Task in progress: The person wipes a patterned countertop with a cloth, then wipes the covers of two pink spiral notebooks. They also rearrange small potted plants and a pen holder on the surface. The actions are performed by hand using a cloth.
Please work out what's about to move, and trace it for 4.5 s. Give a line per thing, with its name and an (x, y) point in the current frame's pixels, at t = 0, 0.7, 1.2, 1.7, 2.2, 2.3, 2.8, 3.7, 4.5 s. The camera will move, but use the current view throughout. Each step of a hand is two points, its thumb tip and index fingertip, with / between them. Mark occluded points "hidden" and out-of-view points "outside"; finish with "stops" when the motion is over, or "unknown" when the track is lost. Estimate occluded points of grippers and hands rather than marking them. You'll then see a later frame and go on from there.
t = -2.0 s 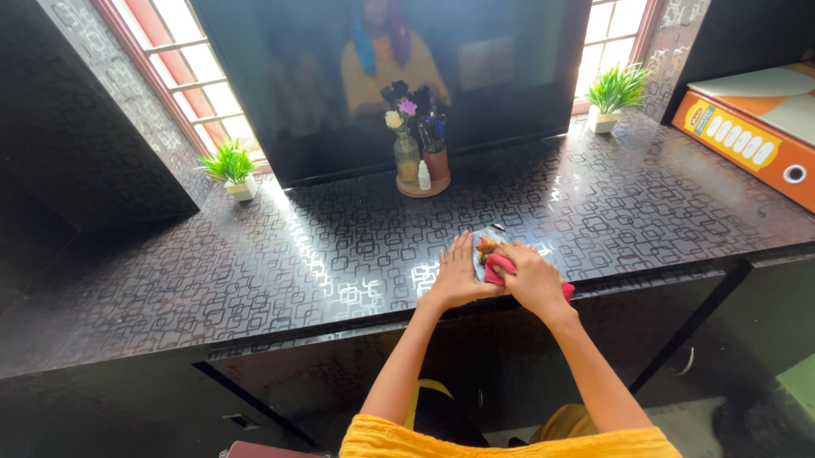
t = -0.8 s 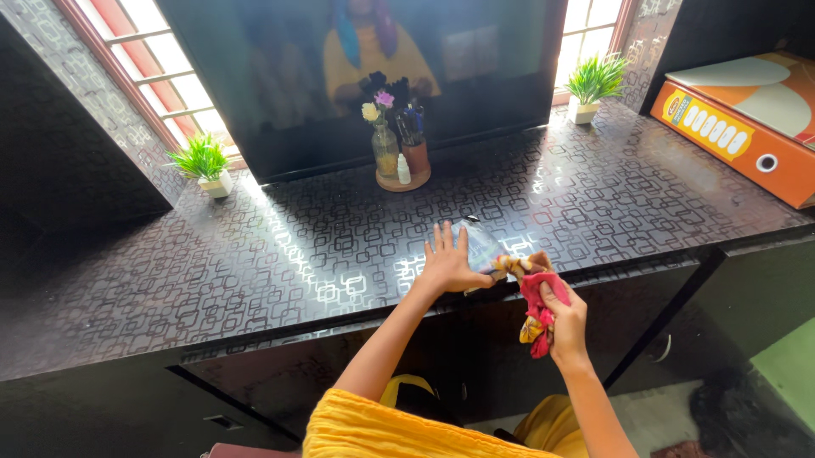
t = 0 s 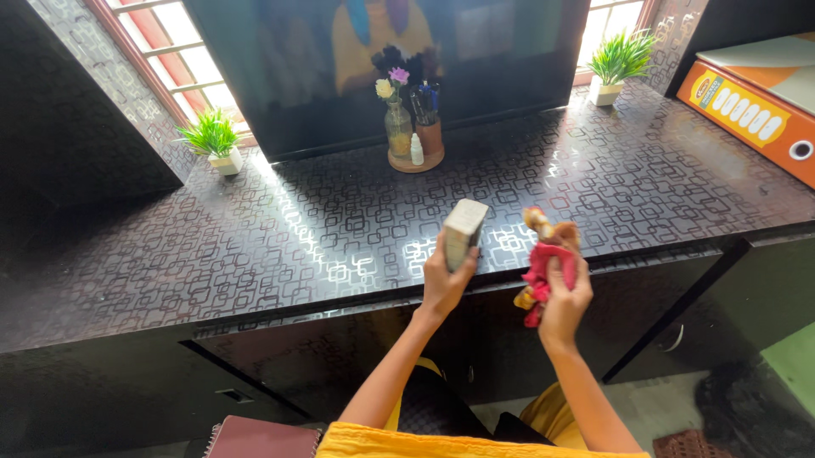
red and yellow cloth: (545, 265) (472, 216) (458, 234) (475, 224) (507, 260) (516, 268) (556, 276) (536, 279) outside
small dark dictionary: (463, 232) (441, 247) (450, 242) (446, 243) (464, 227) (481, 224) (541, 223) stops
pink spiral notebook with coral back: (262, 441) (262, 441) (262, 441) (262, 441) (262, 441) (262, 441) (262, 441) (262, 441) outside
left hand: (473, 253)/(458, 225) (454, 255)/(446, 238) (462, 258)/(454, 243) (444, 237)/(438, 233) (456, 235)/(443, 218) (476, 242)/(459, 216) (530, 262)/(533, 228) (473, 327)/(469, 305) outside
right hand: (553, 258)/(553, 247) (473, 218)/(475, 207) (452, 235)/(451, 222) (480, 225)/(480, 208) (512, 253)/(511, 239) (516, 254)/(516, 229) (554, 255)/(573, 242) (555, 265)/(552, 270) (286, 455)/outside

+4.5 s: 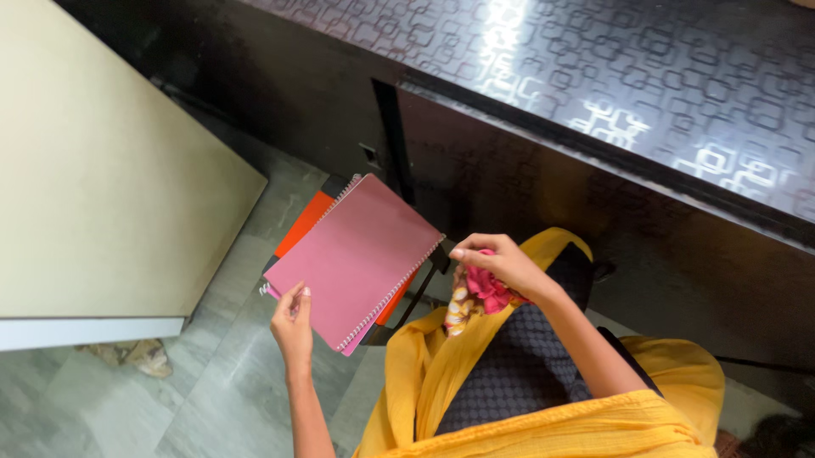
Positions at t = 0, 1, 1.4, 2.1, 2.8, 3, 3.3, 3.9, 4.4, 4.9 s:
red and yellow cloth: (479, 289) (451, 286) (445, 299) (626, 332) outside outside outside (706, 167) (724, 88) (702, 147)
pink spiral notebook with coral back: (355, 261) (341, 272) (343, 284) (583, 267) outside outside outside outside outside outside
left hand: (306, 292)/(303, 282) (304, 314)/(300, 312) (309, 322)/(309, 317) (397, 269)/(406, 249) (577, 256)/(599, 253) (605, 228)/(616, 229) (640, 208)/(650, 217) (630, 202)/(641, 197) (633, 204)/(640, 207) (609, 190)/(617, 180)
right hand: (457, 254)/(455, 261) (440, 259)/(437, 262) (434, 275)/(427, 273) (616, 295)/(608, 261) outside outside outside (643, 203)/(622, 177) (683, 90)/(672, 76) (666, 155)/(650, 139)

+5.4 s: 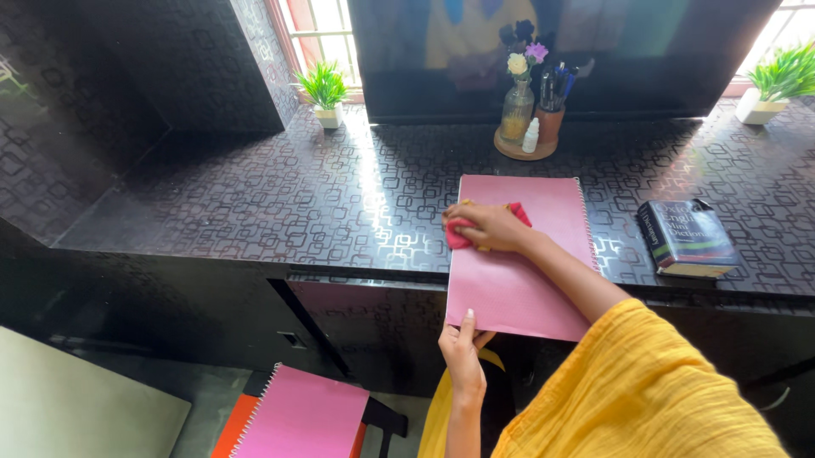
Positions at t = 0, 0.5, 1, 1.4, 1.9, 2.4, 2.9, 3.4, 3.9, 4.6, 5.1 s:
red and yellow cloth: (481, 226) (513, 193) (587, 213) (587, 248) (578, 230) (530, 259) (560, 248) (530, 243) (478, 233) (462, 209) (551, 190)
pink spiral notebook with coral back: (522, 256) (522, 253) (541, 262) (543, 269) (529, 234) (514, 234) (533, 230) (545, 224) stops
left hand: (468, 311)/(472, 302) (466, 312)/(468, 302) (473, 314)/(473, 303) (470, 312)/(471, 302) (445, 225)/(443, 218) (425, 210)/(399, 197) (492, 285)/(441, 248) (480, 267)/(442, 216) (482, 276)/(425, 208) (482, 278)/(441, 208) (476, 275)/(453, 228)
right hand: (457, 230)/(444, 219) (491, 190)/(490, 176) (558, 206)/(567, 191) (558, 242)/(565, 225) (553, 218)/(571, 206) (504, 254)/(517, 241) (536, 233)/(556, 228) (499, 234)/(509, 223) (456, 238)/(448, 222) (437, 212)/(430, 193) (529, 185)/(534, 177)

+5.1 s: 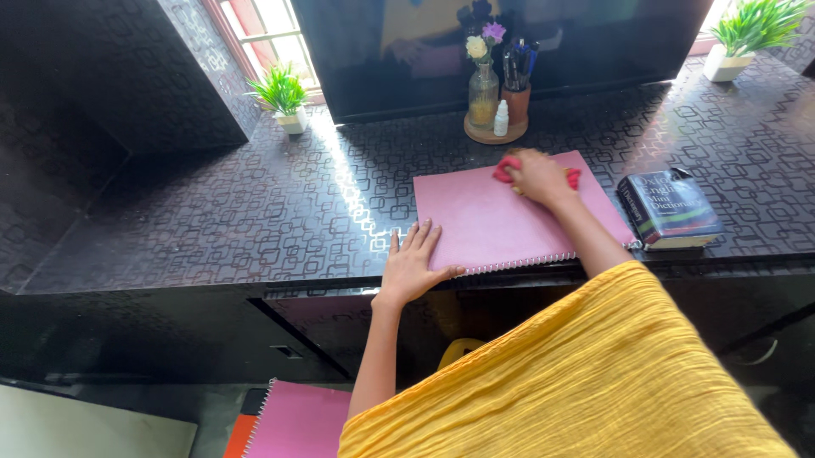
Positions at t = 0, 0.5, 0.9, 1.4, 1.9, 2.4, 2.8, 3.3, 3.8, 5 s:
red and yellow cloth: (532, 172) (565, 194) (497, 248) (593, 237) (625, 258) (578, 316) (593, 297) (623, 289) (602, 215) (498, 266)
pink spiral notebook with coral back: (517, 214) (517, 214) (517, 214) (517, 214) (532, 222) (608, 237) (638, 218) (549, 277) (537, 243) (540, 238)
left hand: (463, 272)/(436, 226) (465, 273)/(435, 225) (460, 273)/(432, 226) (465, 274)/(436, 227) (509, 274)/(508, 246) (525, 245)/(521, 229) (505, 239)/(497, 222) (471, 250)/(477, 256) (470, 227)/(467, 225) (462, 222)/(462, 216)
right hand: (509, 170)/(513, 160) (537, 197)/(534, 181) (468, 260)/(459, 238) (569, 232)/(576, 210) (635, 250)/(632, 236) (590, 296)/(584, 268) (608, 267)/(597, 250) (626, 252)/(608, 246) (609, 192)/(615, 187) (482, 294)/(464, 279)

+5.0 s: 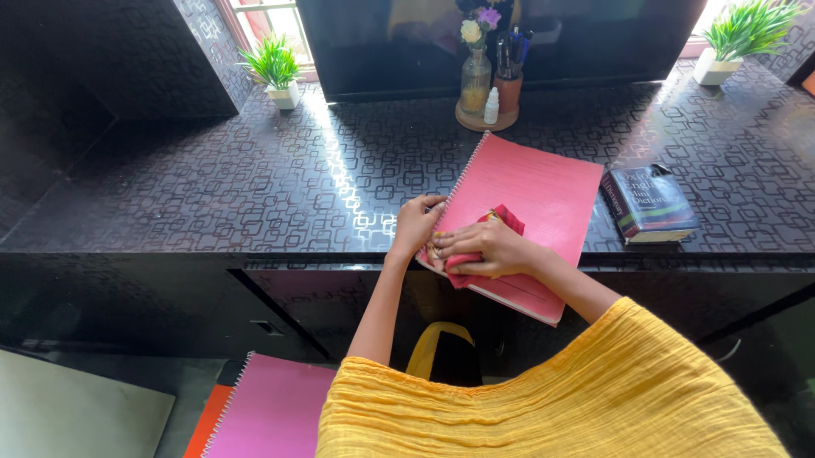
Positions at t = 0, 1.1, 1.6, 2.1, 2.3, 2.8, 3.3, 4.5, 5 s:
red and yellow cloth: (474, 247) (503, 162) (551, 154) (572, 169) (521, 176) (492, 155) (566, 153) (485, 240) (524, 277)
right hand: (456, 273)/(439, 257) (469, 160)/(477, 148) (519, 143)/(533, 142) (543, 166)/(551, 152) (490, 178)/(492, 162) (464, 154)/(469, 140) (538, 144)/(552, 137) (468, 258)/(449, 239) (527, 309)/(496, 296)

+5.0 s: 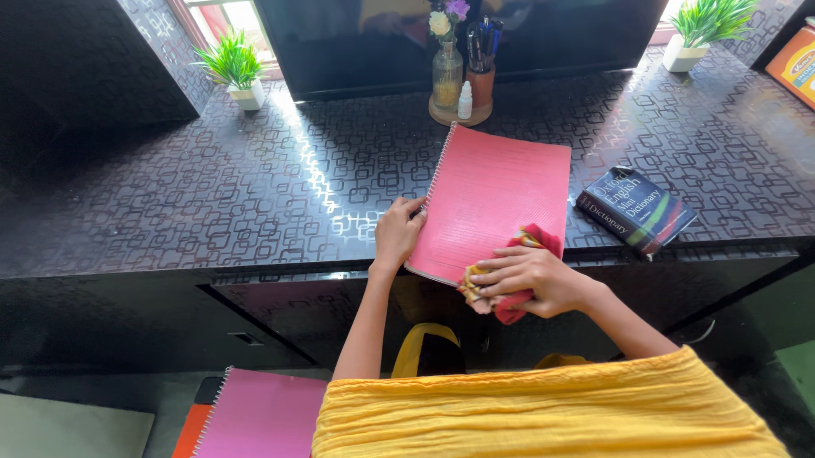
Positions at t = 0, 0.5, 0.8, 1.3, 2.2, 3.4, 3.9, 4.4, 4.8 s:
red and yellow cloth: (507, 274) (553, 214) (561, 173) (565, 164) (463, 152) (559, 222) (541, 276) (459, 258) (494, 202)
left hand: (424, 211)/(423, 199) (426, 212)/(426, 200) (426, 213)/(426, 200) (430, 212)/(427, 200) (429, 210)/(425, 198) (429, 207)/(426, 197) (429, 209)/(426, 200) (414, 196)/(425, 199) (435, 213)/(428, 204)
right hand: (511, 306)/(479, 295) (528, 218)/(527, 199) (533, 168)/(543, 157) (535, 158)/(545, 142) (437, 150)/(442, 136) (539, 224)/(534, 200) (538, 293)/(503, 280) (433, 268)/(421, 247) (470, 201)/(463, 187)

